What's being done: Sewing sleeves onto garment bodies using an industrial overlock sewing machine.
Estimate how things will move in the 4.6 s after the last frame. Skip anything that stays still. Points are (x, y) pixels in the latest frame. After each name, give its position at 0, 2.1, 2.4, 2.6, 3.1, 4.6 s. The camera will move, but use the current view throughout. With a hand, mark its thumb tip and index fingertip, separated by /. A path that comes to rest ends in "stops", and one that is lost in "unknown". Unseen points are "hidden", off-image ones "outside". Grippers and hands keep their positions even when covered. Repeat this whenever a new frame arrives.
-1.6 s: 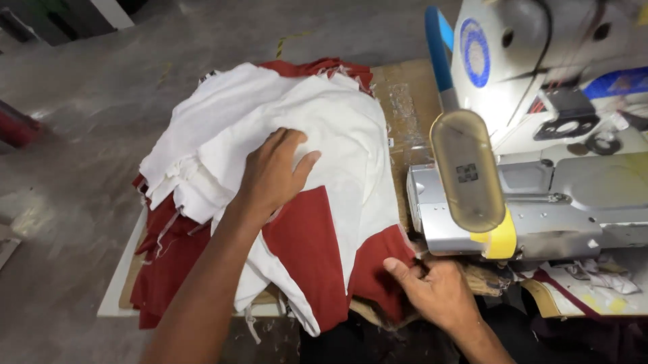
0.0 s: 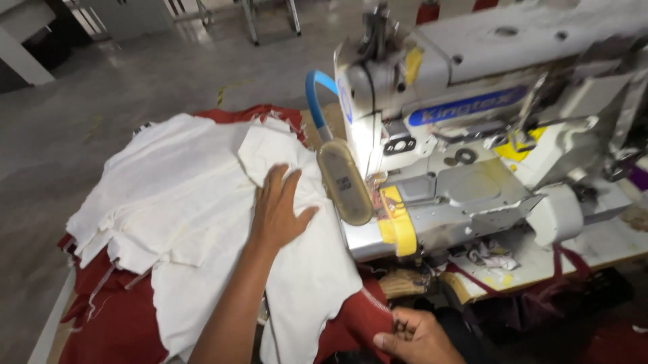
white shirt with red sleeves: (309, 258) hidden hidden hidden (316, 248) (302, 239)

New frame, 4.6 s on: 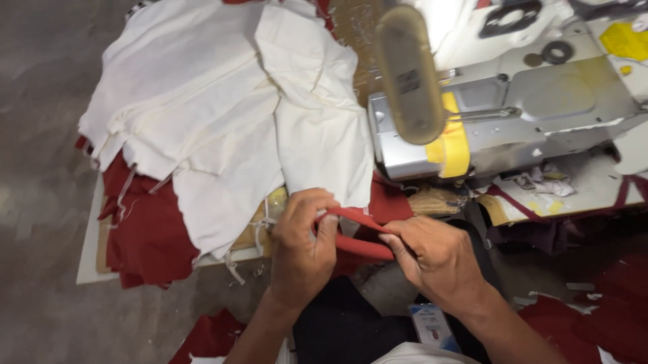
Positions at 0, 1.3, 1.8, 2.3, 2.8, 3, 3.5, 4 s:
white shirt with red sleeves: (322, 152) (342, 139) (297, 140) (306, 139) (315, 134) (309, 140) (319, 151) (338, 140)
left hand: (328, 211)/(337, 203) (352, 125)/(326, 97) (198, 146)/(179, 137) (415, 178)/(398, 175) (398, 157)/(382, 155) (385, 129)/(361, 154) (389, 185)/(394, 220) (385, 144)/(380, 178)
right hand: (384, 232)/(386, 231) (448, 154)/(451, 172) (423, 182)/(434, 183) (419, 200)/(430, 184) (418, 210)/(416, 220) (415, 195)/(427, 212) (424, 196)/(421, 203) (417, 198)/(419, 199)

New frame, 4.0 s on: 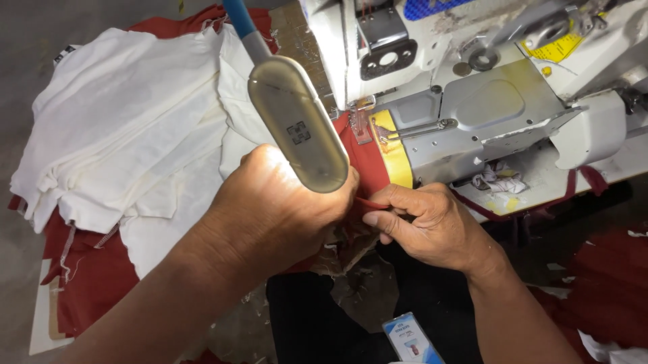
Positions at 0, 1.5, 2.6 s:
white shirt with red sleeves: (273, 172) (272, 158) (272, 151)
left hand: (318, 172)/(316, 209) (335, 165)/(350, 162) (304, 156)/(313, 171)
right hand: (367, 218)/(369, 218) (390, 173)/(381, 166) (389, 217)/(387, 197)

